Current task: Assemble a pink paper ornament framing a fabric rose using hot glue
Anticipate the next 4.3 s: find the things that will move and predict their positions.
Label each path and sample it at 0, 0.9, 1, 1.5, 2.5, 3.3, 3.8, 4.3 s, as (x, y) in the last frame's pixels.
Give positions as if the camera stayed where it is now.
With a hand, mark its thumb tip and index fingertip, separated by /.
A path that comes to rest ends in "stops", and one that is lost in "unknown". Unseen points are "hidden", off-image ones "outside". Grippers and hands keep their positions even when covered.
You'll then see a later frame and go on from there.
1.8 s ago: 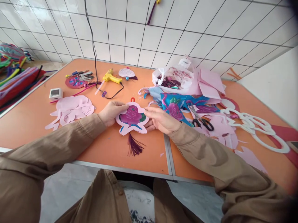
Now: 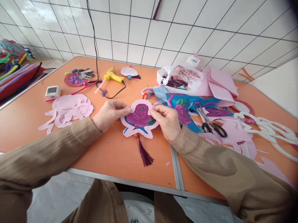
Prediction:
pink paper-framed fabric rose ornament with tassel: (140, 117) (140, 118) (140, 118) (139, 118) (138, 111) (137, 108) (138, 108) (136, 111)
left hand: (138, 110)/(131, 113) (134, 112)/(132, 112) (134, 112)/(132, 113) (137, 111)/(132, 117) (135, 106)/(129, 111) (133, 104)/(128, 110) (135, 111)/(132, 112) (133, 113)/(130, 114)
right hand: (149, 111)/(151, 116) (148, 111)/(155, 119) (148, 111)/(155, 119) (148, 112)/(150, 118) (152, 109)/(154, 119) (146, 114)/(146, 117) (147, 113)/(148, 118) (153, 110)/(148, 122)

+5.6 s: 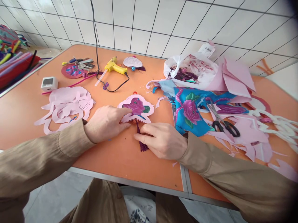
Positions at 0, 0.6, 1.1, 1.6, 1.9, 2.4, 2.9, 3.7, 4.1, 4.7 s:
pink paper-framed fabric rose ornament with tassel: (136, 108) (141, 112) (142, 113) (143, 113) (144, 113) (143, 114) stops
left hand: (130, 122)/(131, 114) (128, 122)/(127, 121) (128, 124)/(127, 125) (127, 125)/(126, 126) (132, 120)/(136, 117) (133, 121)/(140, 122) (132, 129)/(138, 124) (128, 128)/(121, 129) (126, 127)/(120, 130) (133, 128)/(134, 128)
right hand: (146, 136)/(136, 137) (149, 127)/(146, 129) (155, 119)/(149, 120) (156, 128)/(148, 124) (154, 127)/(147, 127) (152, 129)/(146, 126) (153, 129)/(147, 124) (154, 126)/(155, 135) (153, 126)/(154, 135) (152, 129)/(149, 132)

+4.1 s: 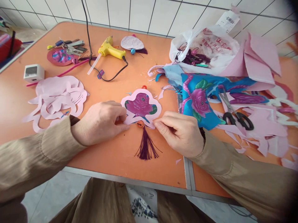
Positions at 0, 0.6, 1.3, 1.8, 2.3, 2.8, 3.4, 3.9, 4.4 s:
left hand: (125, 122)/(118, 125) (132, 123)/(134, 122) (133, 121)/(134, 120) (132, 122)/(134, 119) (131, 122)/(131, 122) (132, 121)/(132, 121) (127, 117)/(133, 122) (135, 121)/(135, 119) (131, 121)/(130, 128)
right hand: (155, 121)/(156, 131) (153, 124)/(150, 127) (152, 125)/(150, 128) (154, 121)/(150, 123) (154, 122)/(148, 123) (154, 127)/(146, 130) stops

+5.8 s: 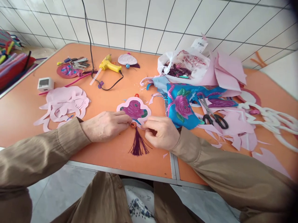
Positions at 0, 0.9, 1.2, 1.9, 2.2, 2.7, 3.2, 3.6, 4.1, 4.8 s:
left hand: (126, 125)/(128, 130) (125, 123)/(127, 129) (126, 121)/(128, 125) (123, 123)/(127, 126) (122, 123)/(125, 126) (122, 123)/(127, 127) (123, 123)/(126, 126) (121, 119)/(128, 123) (123, 121)/(125, 124) (123, 119)/(125, 125)
right hand: (149, 129)/(145, 133) (149, 129)/(144, 132) (149, 129)/(144, 133) (150, 129)/(144, 134) (149, 128)/(143, 132) (150, 123)/(143, 127) (149, 128)/(142, 132) (149, 128)/(143, 132) (149, 128)/(143, 133) (153, 119)/(147, 122)

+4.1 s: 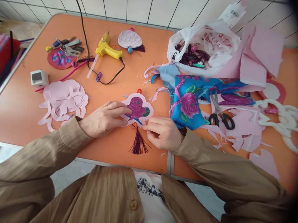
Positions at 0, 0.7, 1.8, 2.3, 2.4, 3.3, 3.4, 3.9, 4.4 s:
yellow hot glue gun: (105, 48) (105, 48) (105, 48) (105, 48) (105, 48) (105, 48) (105, 48) (114, 9) outside
right hand: (150, 128)/(144, 132) (155, 120)/(148, 123) (151, 126)/(142, 127) (151, 126)/(143, 127) (151, 126)/(143, 127) (149, 85)/(137, 88) (134, 63)/(125, 62) unknown

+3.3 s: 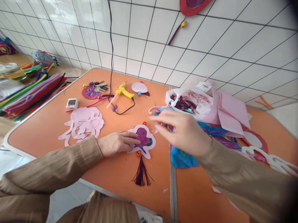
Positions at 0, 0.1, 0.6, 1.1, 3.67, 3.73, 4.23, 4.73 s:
yellow hot glue gun: (122, 90) (122, 90) (134, 75) (153, 51) hidden hidden hidden (197, 177)
left hand: (132, 150)/(131, 154) (133, 149)/(132, 153) (134, 150)/(132, 152) (133, 150)/(132, 151) (147, 153)/(143, 160) (147, 149)/(144, 156) (150, 153)/(144, 153) (149, 150)/(145, 152)
right hand: (156, 122)/(148, 122) (146, 105)/(140, 104) unknown

